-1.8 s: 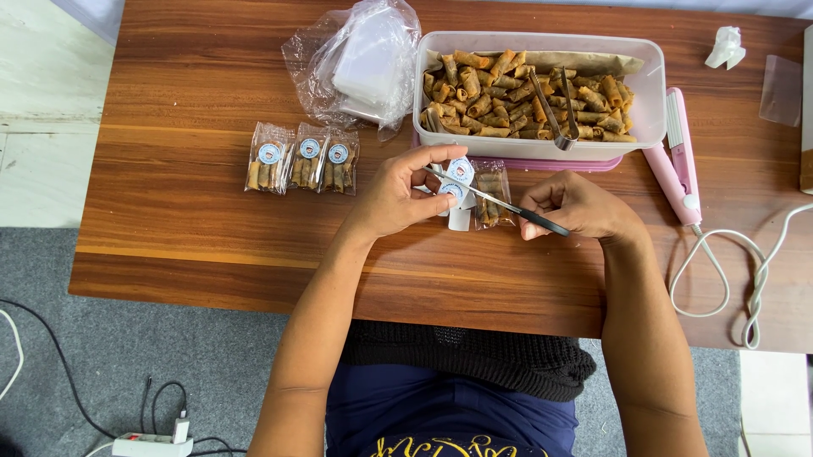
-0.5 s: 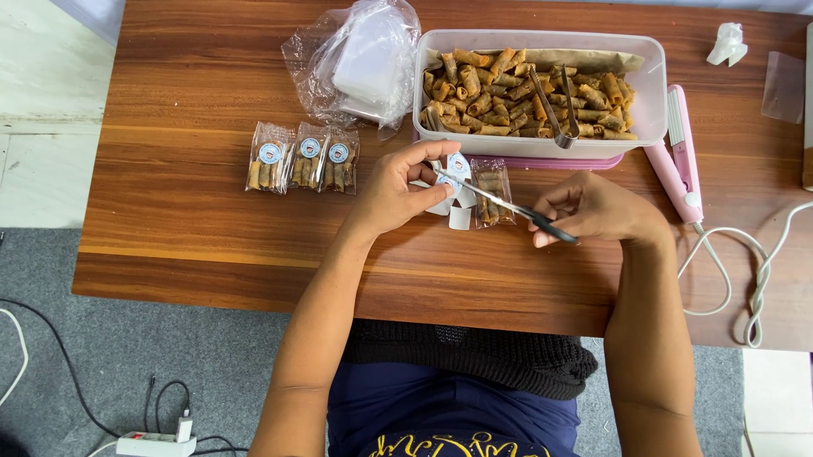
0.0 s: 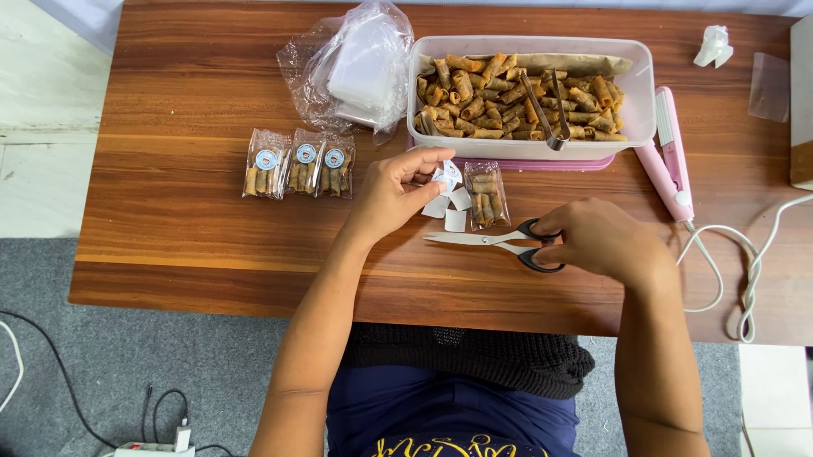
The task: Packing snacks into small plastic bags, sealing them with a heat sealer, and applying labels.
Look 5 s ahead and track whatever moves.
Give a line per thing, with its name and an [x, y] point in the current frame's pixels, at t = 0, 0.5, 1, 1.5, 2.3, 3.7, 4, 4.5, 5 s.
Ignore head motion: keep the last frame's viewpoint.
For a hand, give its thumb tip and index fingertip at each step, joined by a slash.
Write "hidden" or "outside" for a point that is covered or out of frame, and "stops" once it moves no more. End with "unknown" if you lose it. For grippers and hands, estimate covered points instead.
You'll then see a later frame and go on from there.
black-handled scissors: [498, 241] [482, 250] stops
round blue label sticker: [446, 178] [440, 193] [443, 189] [461, 182] [482, 150] [478, 158] stops
left hand: [443, 186]/[450, 152] [439, 195]/[443, 176] [441, 187]/[440, 179] [450, 184]/[457, 164] [469, 148]/[473, 132] [468, 158]/[462, 141] [469, 159]/[458, 146] [472, 156]/[459, 149] [475, 162]/[464, 159]
right hand: [542, 257]/[543, 246] [524, 261]/[518, 249] [526, 261]/[515, 245] [520, 265]/[518, 252] [495, 151]/[502, 126] [487, 155]/[487, 149] [483, 155]/[485, 149] [487, 157]/[489, 153] [489, 158]/[489, 156]

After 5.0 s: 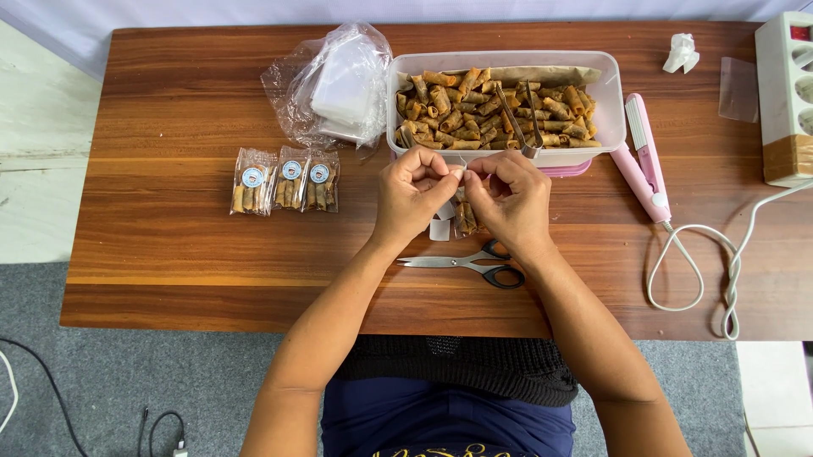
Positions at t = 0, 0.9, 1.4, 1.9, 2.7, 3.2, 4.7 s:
round blue label sticker: [461, 173] [463, 172] [462, 172] [463, 173] [460, 175] [458, 170] [452, 186]
left hand: [454, 174]/[443, 171] [456, 174]/[442, 174] [454, 172]/[440, 175] [456, 173]/[444, 172] [455, 166]/[452, 150] [453, 165]/[452, 151] [440, 160]/[439, 146]

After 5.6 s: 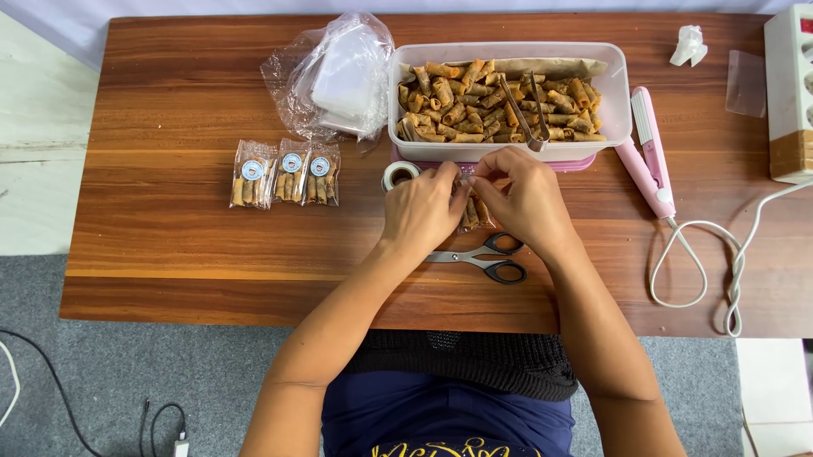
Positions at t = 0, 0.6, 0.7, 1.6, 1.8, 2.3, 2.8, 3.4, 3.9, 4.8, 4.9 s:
round blue label sticker: [467, 183] [469, 185] [468, 186] [495, 172] [499, 164] [485, 168] [476, 169] [469, 166] [471, 165] [478, 166] [483, 164]
small clear snack packet: [474, 204] [470, 203] [471, 205] [475, 185] [472, 184] [472, 173] [474, 173] [470, 171] [472, 172] [477, 175] [481, 175]
left hand: [461, 194]/[452, 184] [467, 198]/[456, 180] [463, 198]/[456, 180] [477, 185]/[481, 159] [474, 176]/[473, 150] [471, 174]/[472, 146] [467, 177]/[472, 145] [473, 173]/[473, 147] [472, 167]/[470, 139] [478, 174]/[477, 145] [476, 171]/[477, 144]
right hand: [478, 181]/[481, 176] [476, 190]/[478, 187] [479, 191]/[480, 188] [503, 172]/[510, 173] [505, 166]/[513, 168] [492, 168]/[503, 147] [489, 167]/[510, 158] [481, 172]/[502, 162] [476, 165]/[496, 145] [485, 154]/[488, 167] [468, 165]/[482, 164]

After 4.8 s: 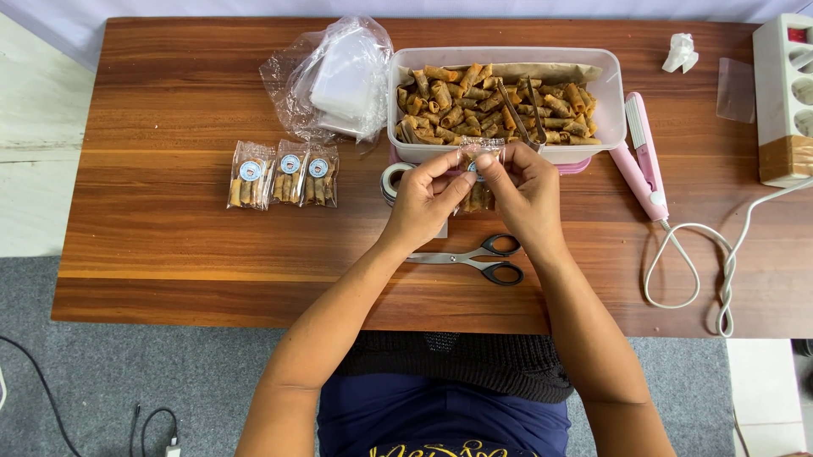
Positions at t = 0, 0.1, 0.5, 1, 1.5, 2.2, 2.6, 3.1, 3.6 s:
round blue label sticker: [476, 168] [482, 166] [481, 166] [477, 164] [472, 163] [318, 160] [280, 165] [270, 163] hidden
small clear snack packet: [476, 176] [479, 176] [478, 176] [474, 173] [470, 169] [321, 172] [285, 176] [278, 173] hidden
left hand: [476, 175]/[476, 147] [475, 172]/[475, 146] [475, 174]/[475, 148] [464, 172]/[463, 143] [461, 172]/[458, 136] [320, 181]/[300, 140] [278, 184]/[265, 155] [269, 181]/[254, 156] [309, 133]/[306, 109]
right hand: [483, 156]/[487, 168] [467, 166]/[480, 166] [470, 165]/[483, 167] [467, 169]/[477, 165] [483, 152]/[474, 169] [336, 200]/[333, 154] [288, 184]/[298, 162] [294, 181]/[300, 157] [331, 137]/[324, 107]

